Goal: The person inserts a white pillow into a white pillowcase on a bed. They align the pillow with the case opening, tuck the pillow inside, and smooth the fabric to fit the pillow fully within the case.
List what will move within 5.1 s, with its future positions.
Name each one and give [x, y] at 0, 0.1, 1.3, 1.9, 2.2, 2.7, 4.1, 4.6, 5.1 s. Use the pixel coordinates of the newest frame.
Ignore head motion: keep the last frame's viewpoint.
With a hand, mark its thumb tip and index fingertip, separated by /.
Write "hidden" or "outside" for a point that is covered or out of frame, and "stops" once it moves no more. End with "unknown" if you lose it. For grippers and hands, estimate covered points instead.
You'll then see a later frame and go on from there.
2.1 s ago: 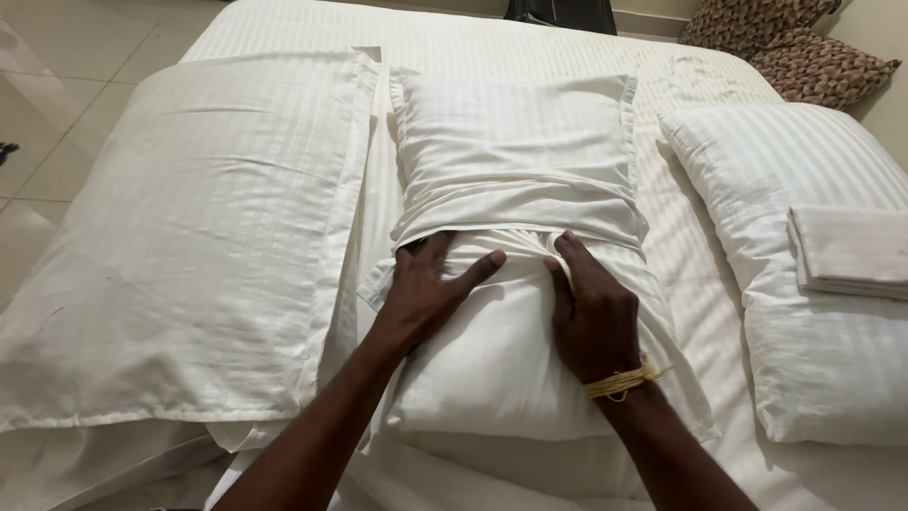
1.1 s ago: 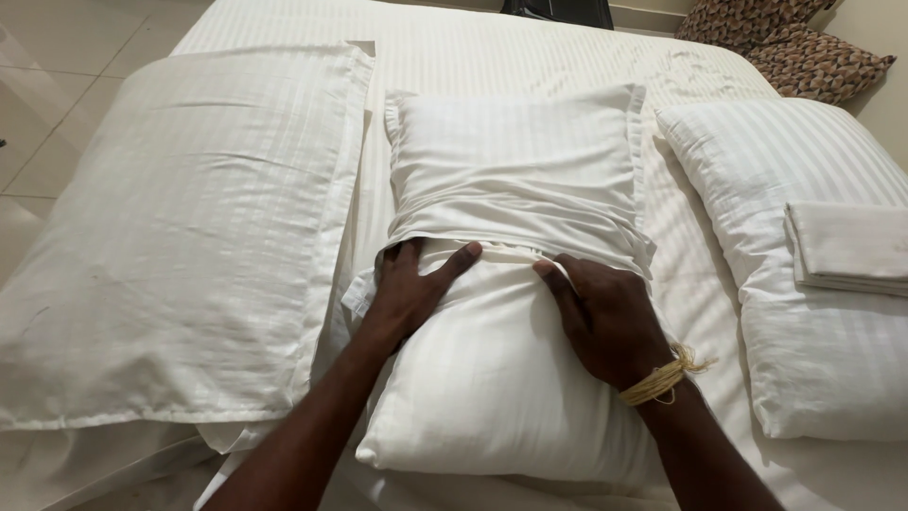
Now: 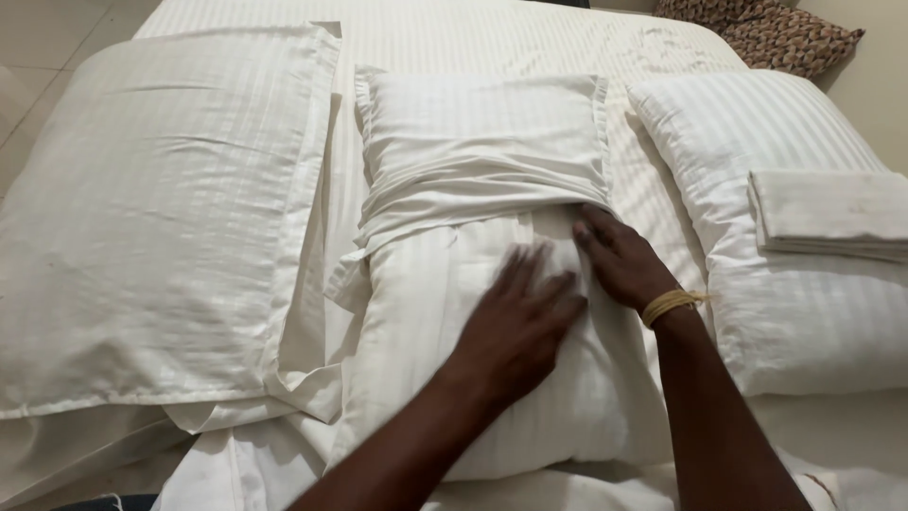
white striped pillow with small stains: [482, 291] [480, 290] [503, 302] [514, 319] [512, 321] [479, 381] [487, 375] [479, 380] [469, 378]
white flanged pillowcase: [482, 156] [479, 155] [492, 164] [499, 167] [484, 164] [477, 209] [487, 211] stops
left hand: [554, 331]/[577, 294] [578, 333]/[591, 311] [718, 295]/[673, 302] [488, 280]/[426, 236] [496, 264]/[406, 199] [447, 369]/[366, 267] [398, 265]/[351, 266] [411, 266]/[360, 268] [378, 253]/[384, 253]
right hand: [578, 228]/[580, 211] [585, 219]/[583, 208] [705, 228]/[636, 188] [541, 217]/[570, 195] [538, 186]/[579, 182] [507, 263]/[551, 253] [526, 274]/[566, 255] [534, 271]/[579, 262] [515, 276]/[581, 262]

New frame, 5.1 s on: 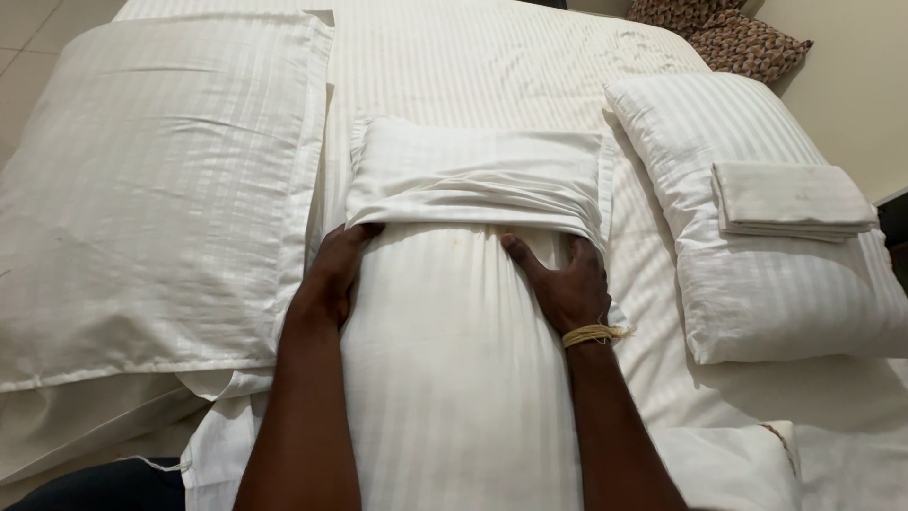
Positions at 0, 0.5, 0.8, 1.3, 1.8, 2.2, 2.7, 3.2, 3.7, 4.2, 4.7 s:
left hand: [376, 223]/[379, 226] [357, 239]/[343, 207] [355, 241]/[339, 219] [370, 236]/[351, 207] [361, 239]/[368, 220] [354, 238]/[354, 219] [376, 228]/[360, 218] [378, 231]/[354, 216] [377, 230]/[348, 216] [372, 229]/[351, 216] [381, 225]/[358, 175]
right hand: [505, 241]/[563, 231] [520, 230]/[562, 228] [517, 234]/[549, 238] [498, 241]/[534, 239] [505, 236]/[545, 225] [553, 258]/[565, 282] [531, 263]/[557, 263] [544, 242]/[579, 255] [507, 189]/[545, 192] [507, 205]/[548, 213] [501, 230]/[537, 250]

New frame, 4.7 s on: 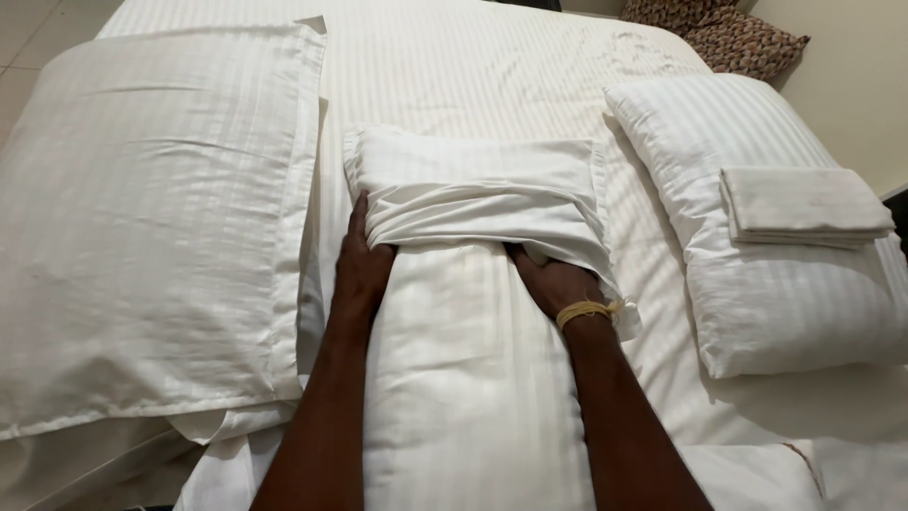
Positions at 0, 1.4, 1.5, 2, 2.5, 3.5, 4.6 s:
white striped pillow with small stains: [471, 345] [469, 387] [468, 390] [468, 381] [467, 367] [479, 363] [605, 283]
white flanged pillowcase: [480, 194] [484, 235] [484, 236] [493, 224] [494, 219] [485, 225] [465, 129]
left hand: [389, 241]/[364, 190] [404, 296]/[333, 251] [402, 293]/[335, 249] [429, 233]/[345, 207] [437, 231]/[357, 198] [449, 251]/[350, 212] [500, 183]/[389, 206]
right hand: [512, 242]/[547, 260] [518, 295]/[539, 277] [511, 293]/[527, 274] [482, 287]/[519, 263] [472, 288]/[518, 274] [540, 288]/[556, 316] [532, 135]/[525, 119]

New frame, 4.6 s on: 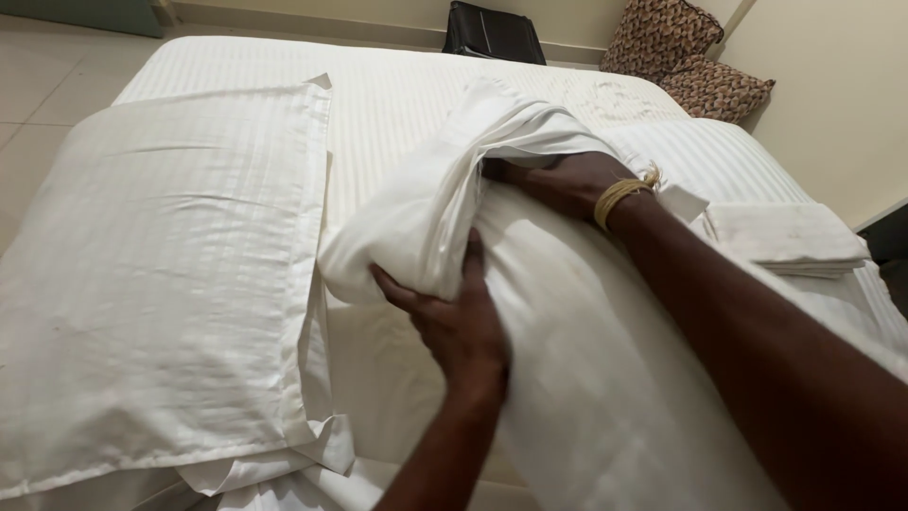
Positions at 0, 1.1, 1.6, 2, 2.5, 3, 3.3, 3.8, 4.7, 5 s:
white striped pillow with small stains: [589, 326] [642, 315] [641, 316] [642, 311] [647, 312] [654, 316] [658, 312] stops
white flanged pillowcase: [447, 185] [455, 310] [472, 309] [467, 304] [470, 297] [471, 296] [468, 292] [458, 294] [444, 299] [435, 297]
left hand: [480, 236]/[377, 259] [412, 352]/[386, 323] [398, 332]/[410, 350] [370, 293]/[386, 283] [358, 286]/[355, 278] [325, 293]/[364, 253] [315, 288]/[347, 245] [298, 281]/[319, 249] [257, 270]/[282, 243] [230, 275]/[265, 239]
right hand: [510, 187]/[504, 172] [523, 306]/[530, 260] [536, 294]/[549, 250] [548, 265]/[546, 250] [582, 260]/[579, 242] [580, 264]/[588, 247] stops

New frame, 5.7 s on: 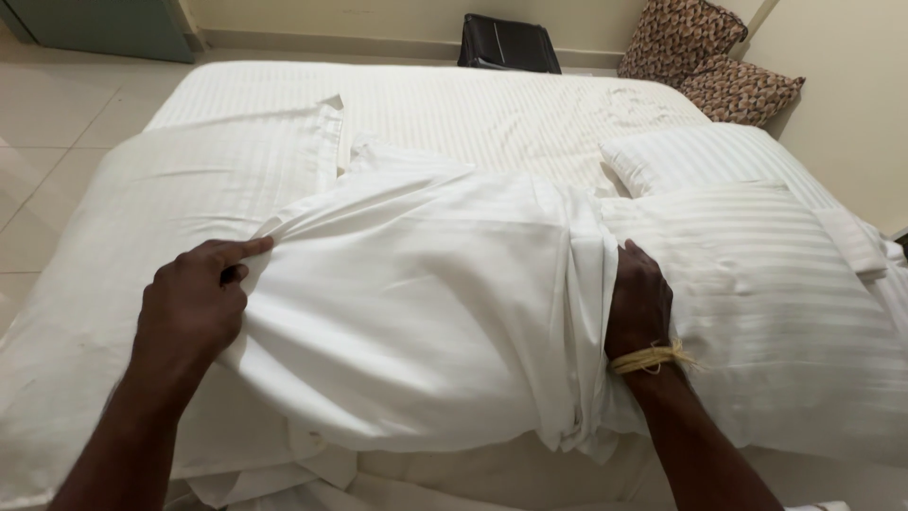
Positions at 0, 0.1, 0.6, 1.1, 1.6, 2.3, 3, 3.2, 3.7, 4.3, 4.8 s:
white striped pillow with small stains: [684, 319] [685, 322] [658, 317] [647, 304] [658, 306] [662, 311] [661, 319] [664, 327] [671, 329] [678, 325] [663, 319]
white flanged pillowcase: [440, 309] [433, 311] [441, 328] [447, 326] [447, 325] [436, 324] [431, 330] [430, 334] [415, 329] [407, 330] [393, 331]
left hand: [227, 285]/[269, 244] [221, 291]/[259, 247] [347, 228]/[326, 220] [369, 215]/[351, 217] [352, 220]/[344, 194] [338, 197]/[318, 189] [323, 336]/[343, 310] [310, 320]/[321, 306] [257, 299]/[269, 294] [216, 302]/[227, 290] [251, 267]/[221, 246]
right hand: [592, 271]/[603, 252] [592, 272]/[601, 254] [533, 296]/[530, 282] [547, 279]/[549, 251] [553, 280]/[567, 239] [557, 278]/[569, 236] [549, 367]/[552, 290] [562, 351]/[558, 298] [575, 334]/[559, 297] [567, 325]/[570, 284] [550, 321]/[545, 290]

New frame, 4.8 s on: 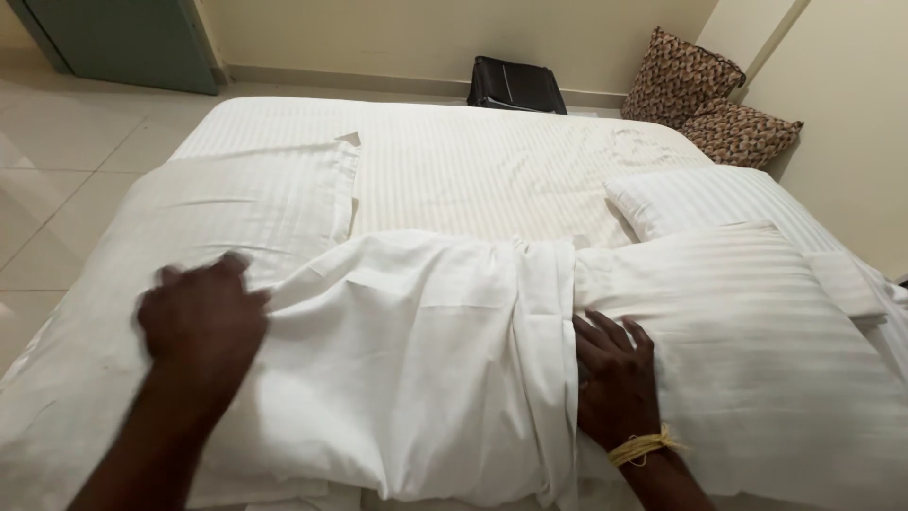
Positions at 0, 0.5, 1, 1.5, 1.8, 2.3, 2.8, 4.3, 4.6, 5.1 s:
white striped pillow with small stains: [684, 362] [675, 345] [672, 339] [680, 344] [682, 349] [684, 353] [684, 347] [706, 374] [711, 379] [685, 378]
white flanged pillowcase: [404, 366] [415, 360] [412, 354] [416, 347] [417, 349] [409, 340] [395, 333] [368, 360] [371, 367] [344, 359]
left hand: [265, 298]/[237, 276] [367, 240]/[358, 230] [368, 270]/[366, 270] [362, 231]/[365, 212] [341, 223]/[336, 211] [291, 202]/[295, 201] [249, 179]/[249, 191] [176, 333]/[147, 350] [187, 342]/[154, 334] [430, 474]/[466, 415]
right hand: [565, 360]/[560, 327] [561, 355]/[558, 317] [566, 357]/[564, 321] [570, 358]/[568, 324] [582, 360]/[577, 309] [582, 355]/[577, 312] [565, 351]/[578, 305] [595, 478]/[600, 353] [594, 479]/[598, 357] [678, 489]/[748, 380]

